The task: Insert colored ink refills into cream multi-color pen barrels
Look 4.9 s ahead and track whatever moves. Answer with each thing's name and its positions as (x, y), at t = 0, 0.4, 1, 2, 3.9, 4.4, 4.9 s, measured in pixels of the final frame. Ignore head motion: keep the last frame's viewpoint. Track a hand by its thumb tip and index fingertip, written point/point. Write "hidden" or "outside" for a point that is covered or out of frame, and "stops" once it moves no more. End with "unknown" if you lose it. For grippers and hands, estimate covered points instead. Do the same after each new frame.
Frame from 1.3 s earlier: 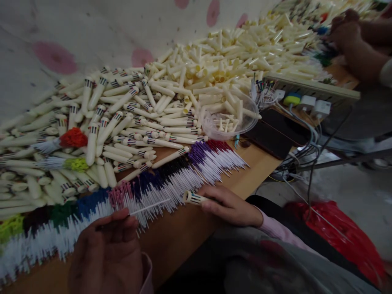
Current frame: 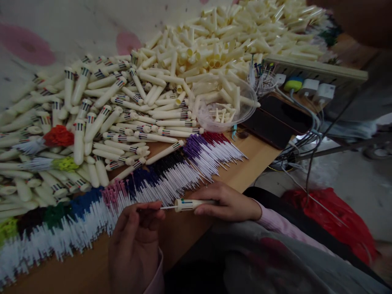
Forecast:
right hand: (193, 214)/(185, 209) (194, 216)/(185, 210) (193, 218)/(183, 209) (193, 219)/(183, 212) (189, 216)/(184, 208) (190, 216)/(184, 209) (193, 210)/(192, 202)

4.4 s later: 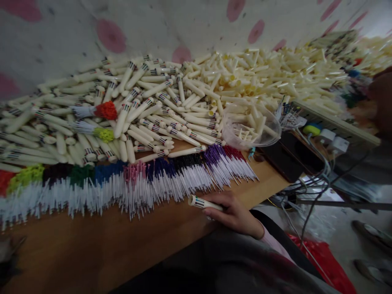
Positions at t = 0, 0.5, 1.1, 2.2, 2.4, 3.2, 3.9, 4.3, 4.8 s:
cream multi-color pen barrel: (206, 205) (208, 202) (208, 202) (222, 195) (220, 196) (216, 199) (212, 203) stops
yellow-tipped ink refill: hidden hidden hidden (197, 194) (199, 194) (160, 195) (191, 196) (195, 197) (195, 199)
right hand: (203, 213)/(196, 206) (205, 209)/(201, 203) (207, 209)/(201, 201) (210, 204)/(217, 207) (209, 204)/(217, 208) (212, 208)/(212, 198) (206, 217)/(206, 202) (206, 219)/(205, 205) (204, 218)/(203, 206)

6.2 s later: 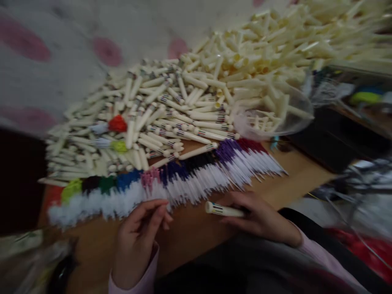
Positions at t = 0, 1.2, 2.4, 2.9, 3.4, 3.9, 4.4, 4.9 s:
cream multi-color pen barrel: (225, 211) (226, 205) (237, 206) (235, 205) (230, 204) (229, 207) stops
orange-tipped ink refill: hidden hidden (213, 205) (212, 208) (179, 201) (190, 200) (199, 204) (201, 204)
right hand: (221, 222)/(216, 210) (225, 213)/(218, 204) (225, 222)/(224, 218) (224, 218)/(240, 220) (227, 217)/(222, 203) (226, 219)/(220, 209) stops

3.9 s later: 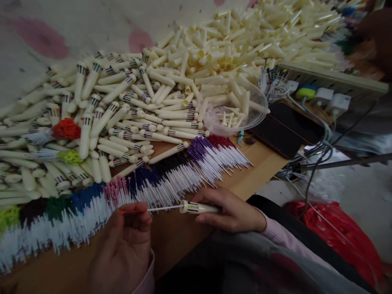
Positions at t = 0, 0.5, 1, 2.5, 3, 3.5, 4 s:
orange-tipped ink refill: (156, 209) (167, 212) (170, 211) (177, 214) hidden hidden hidden
left hand: (120, 206)/(124, 210) (138, 201)/(142, 208) (139, 205)/(142, 208) (179, 210)/(164, 201) (180, 211)/(164, 193) (174, 216)/(167, 208) (177, 214)/(180, 220)
right hand: (195, 223)/(191, 212) (196, 224)/(190, 214) (195, 225)/(190, 214) (194, 227)/(187, 218) stops

